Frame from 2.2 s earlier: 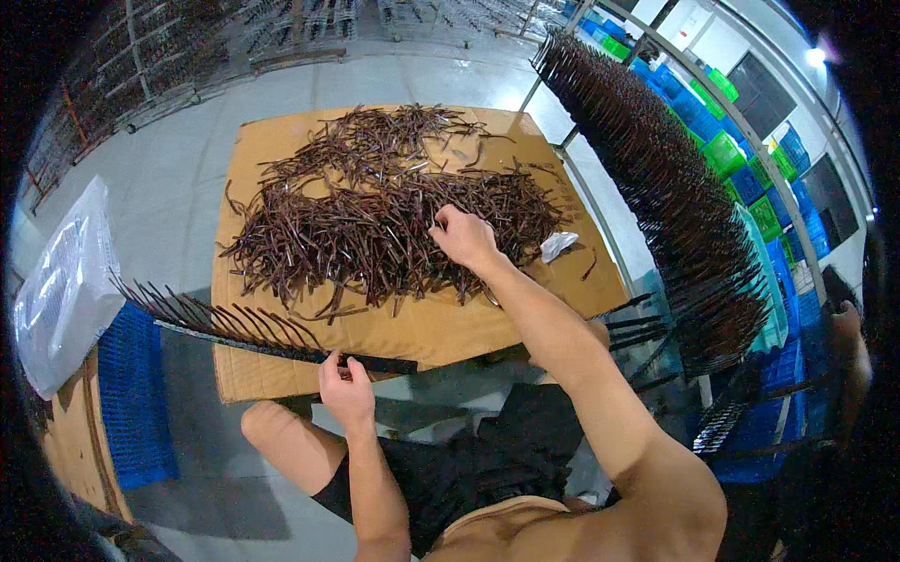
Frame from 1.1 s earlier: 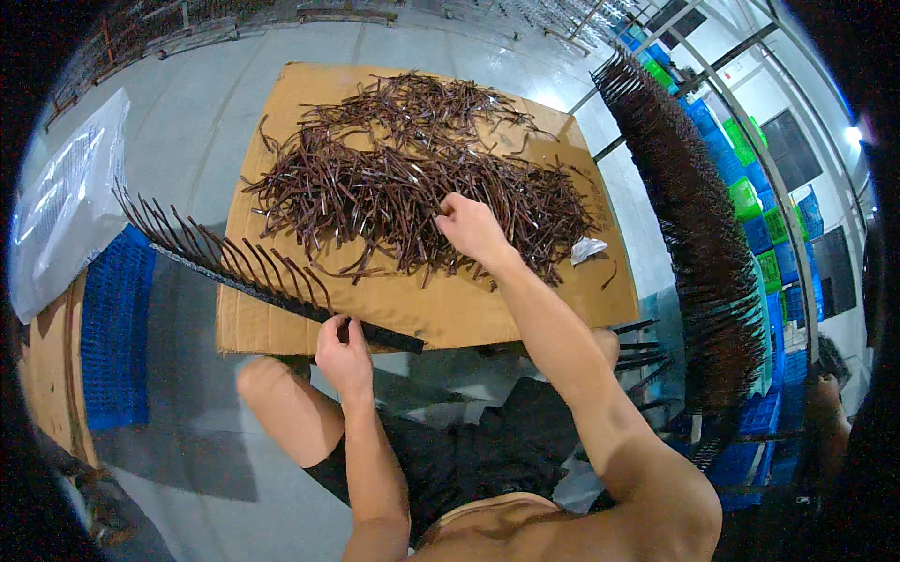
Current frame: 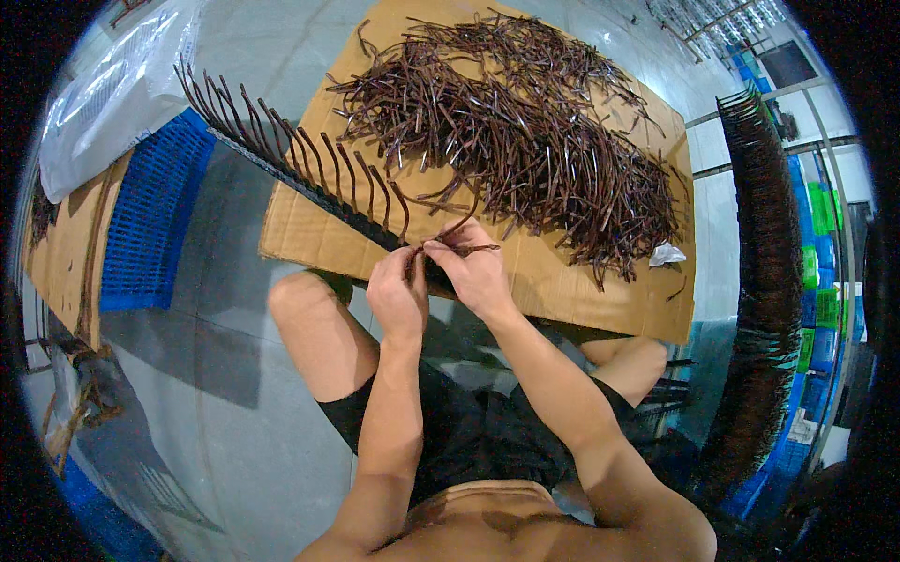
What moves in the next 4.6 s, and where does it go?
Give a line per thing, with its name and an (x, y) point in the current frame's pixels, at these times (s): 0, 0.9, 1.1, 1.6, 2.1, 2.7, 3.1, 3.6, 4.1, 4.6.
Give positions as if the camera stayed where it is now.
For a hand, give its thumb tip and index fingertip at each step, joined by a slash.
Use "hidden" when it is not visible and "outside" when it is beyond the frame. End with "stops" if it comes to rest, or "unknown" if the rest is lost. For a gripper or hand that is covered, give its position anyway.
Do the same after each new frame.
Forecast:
long black pegged strip: (337, 209) (344, 211) (344, 211) (339, 207) (340, 208) (334, 206) (339, 207) (314, 195) (324, 196) (305, 200)
brown eyeglass temple arm: (456, 226) (427, 217) (424, 219) (403, 212) (402, 209) (395, 216) (388, 206) (405, 208) hidden hidden
brown eyeglass temple arm: (477, 249) (480, 235) (474, 234) (421, 219) (419, 219) (413, 226) (406, 215) (421, 221) hidden hidden
brown eyeglass temple arm: (439, 195) (439, 195) (439, 195) (438, 198) (471, 236) (445, 241) (422, 227) (436, 234) hidden hidden
brown eyeglass temple arm: hidden hidden hidden hidden hidden hidden (443, 197) (444, 210) (446, 225) (448, 241)
left hand: (418, 254)/(411, 250) (431, 262)/(424, 255) (430, 263)/(425, 255) (421, 258)/(413, 255) (431, 261)/(423, 257) (425, 268)/(420, 260) (421, 258)/(413, 259) (440, 266)/(427, 260) (405, 249)/(395, 245) (398, 247)/(384, 243)
right hand: (430, 244)/(437, 237) (454, 249)/(449, 241) (443, 257)/(440, 251) (454, 203)/(451, 191) (447, 254)/(449, 246) (435, 266)/(437, 253) (465, 189)/(466, 175) (434, 194)/(448, 187) (435, 242)/(440, 247) (442, 225)/(439, 237)

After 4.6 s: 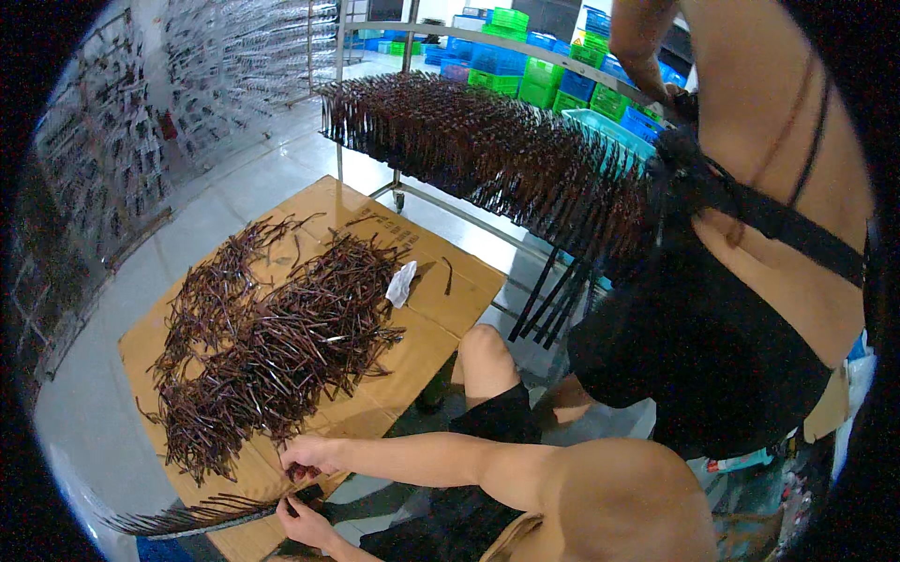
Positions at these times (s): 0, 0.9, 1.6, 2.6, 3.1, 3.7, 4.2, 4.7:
long black pegged strip: (225, 523) (235, 513) (233, 511) (236, 513) (233, 512) (232, 512) (238, 509) (227, 515)
brown eyeglass temple arm: (292, 466) (292, 449) (278, 458) (268, 472) (267, 468) (264, 460) (269, 462) (261, 454)
brown eyeglass temple arm: hidden (303, 439) (304, 440) (281, 468) (278, 462) (277, 455) (282, 458) (273, 450)
brown eyeglass temple arm: hidden hidden hidden hidden (304, 411) (304, 437) (307, 452) hidden
brown eyeglass temple arm: hidden hidden hidden hidden hidden (313, 426) (327, 443) (303, 451)
left hand: (287, 494)/(283, 497) (303, 484)/(301, 485) (314, 479)/(308, 480) (317, 480)/(307, 482) (311, 476)/(306, 478) stops
right hand: (278, 464)/(287, 470) (294, 473)/(292, 466) (304, 465)/(300, 457) (314, 442)/(313, 431) (303, 406)/(303, 400) (306, 456)/(306, 451) (311, 474)/(313, 467) (317, 469)/(310, 464)

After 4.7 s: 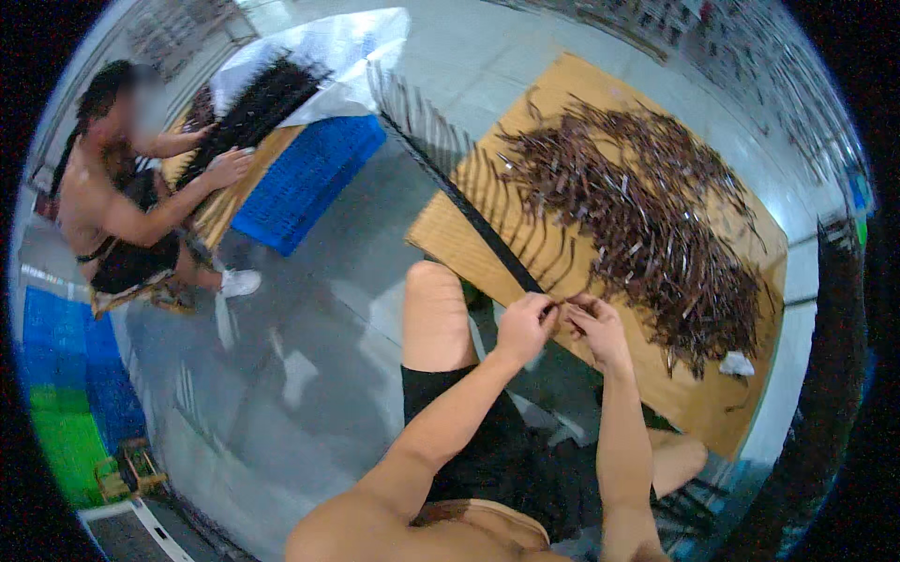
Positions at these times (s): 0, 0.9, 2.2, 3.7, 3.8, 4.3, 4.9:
long black pegged strip: (471, 215) (511, 240) (611, 349) (610, 392) (621, 416) (634, 498) outside
left hand: (557, 311)/(552, 301) (602, 328)/(592, 327) (496, 217)/(487, 194) (516, 243)/(535, 240) (512, 235)/(530, 231) (569, 293)/(585, 292) outside/(585, 558)
right hand: (565, 314)/(564, 304) (575, 327)/(577, 308) (659, 390)/(648, 387) (666, 465)/(663, 451) (654, 479)/(651, 464) (651, 552)/(658, 536) outside

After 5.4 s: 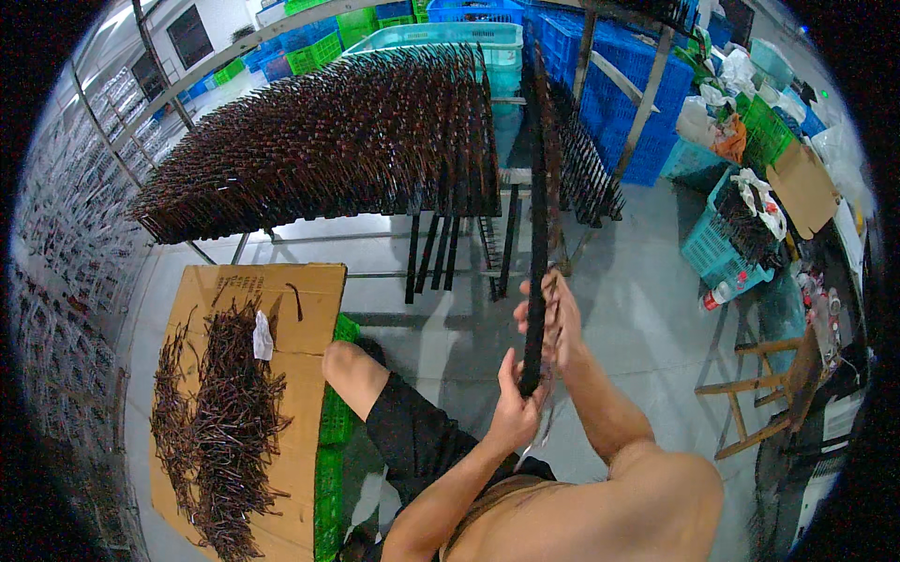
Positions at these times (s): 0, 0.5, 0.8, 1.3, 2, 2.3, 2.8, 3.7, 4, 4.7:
long black pegged strip: (537, 239) (517, 149) (472, 144) (476, 148) (483, 155) (487, 159) (487, 159) (487, 159) (487, 159) hidden
long black pegged strip: hidden hidden hidden hidden hidden hidden hidden hidden (635, 162) (282, 506)
left hand: (537, 393)/(511, 354) (342, 479)/(349, 471) (328, 498)/(343, 496) (354, 468)/(356, 476) (357, 491)/(358, 497) (361, 504)/(358, 517) (357, 509)/(361, 516) (350, 438)/(349, 442) (360, 426)/(370, 424) (282, 540)/(270, 518)
right hand: (546, 272)/(529, 273) (531, 144)/(518, 148) (492, 126)/(484, 131) (359, 187)/(360, 191) (568, 181)/(562, 185) (570, 193)/(558, 203) (491, 183)/(490, 192) (606, 205)/(598, 194) (708, 266)/(705, 247) (334, 388)/(344, 391)

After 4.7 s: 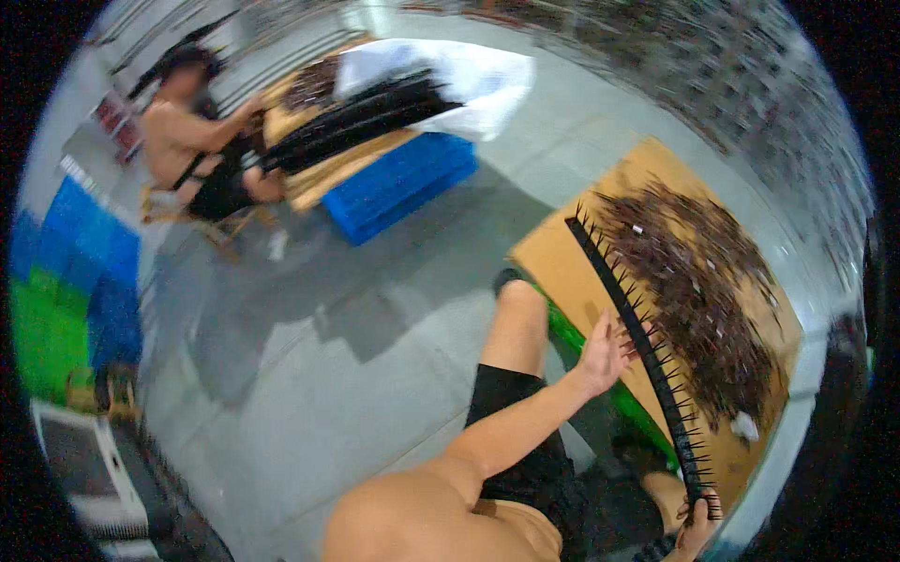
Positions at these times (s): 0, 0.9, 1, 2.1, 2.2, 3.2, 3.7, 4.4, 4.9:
long black pegged strip: (648, 354) (619, 352) (620, 350) (629, 356) (630, 354) (633, 354) (632, 355) (639, 358) (648, 363)
brown eyeglass temple arm: hidden hidden hidden hidden hidden (623, 278) (621, 298) (652, 319) (607, 270)
left hand: (610, 311)/(633, 314) (546, 275)/(536, 256) (547, 276)/(539, 257) (575, 300)/(573, 292) (575, 295)/(571, 290) (579, 292)/(572, 288) (581, 292)/(575, 289) (580, 289)/(571, 286) (584, 284)/(577, 281)
right hand: (702, 497)/(693, 499) (718, 412)/(723, 397) (719, 402)/(725, 385) (651, 277)/(653, 273) (654, 276)/(657, 271) (612, 282)/(619, 287) (621, 312)/(621, 316) (644, 314)/(654, 318) (598, 273)/(599, 273)

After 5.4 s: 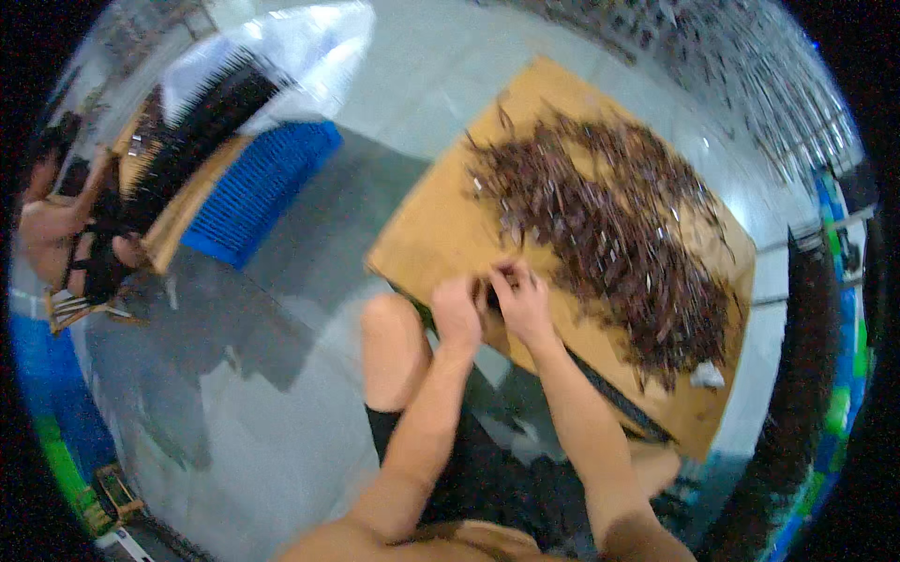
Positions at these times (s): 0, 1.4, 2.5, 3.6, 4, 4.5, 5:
long black pegged strip: (577, 364) (561, 354) (562, 358) (553, 345) (534, 339) (532, 340) (555, 354)
brown eyeglass temple arm: hidden (467, 245) (463, 243) (457, 225) (469, 223) (446, 219) (441, 222)
brown eyeglass temple arm: (505, 268) (486, 254) (481, 252) (476, 234) (486, 235) (464, 226) (458, 231)
brown eyeglass temple arm: hidden hidden (520, 275) (489, 247) (496, 248) (476, 241) (469, 244)
brown eyeglass temple arms, small bunch: hidden hidden hidden (569, 271) (560, 302) (511, 262) (500, 259)
right hand: (492, 275)/(494, 271) (510, 275)/(509, 252) (506, 281)/(504, 276) (571, 280)/(573, 273) (555, 294)/(560, 292) (499, 269)/(504, 262) (484, 277)/(491, 273)

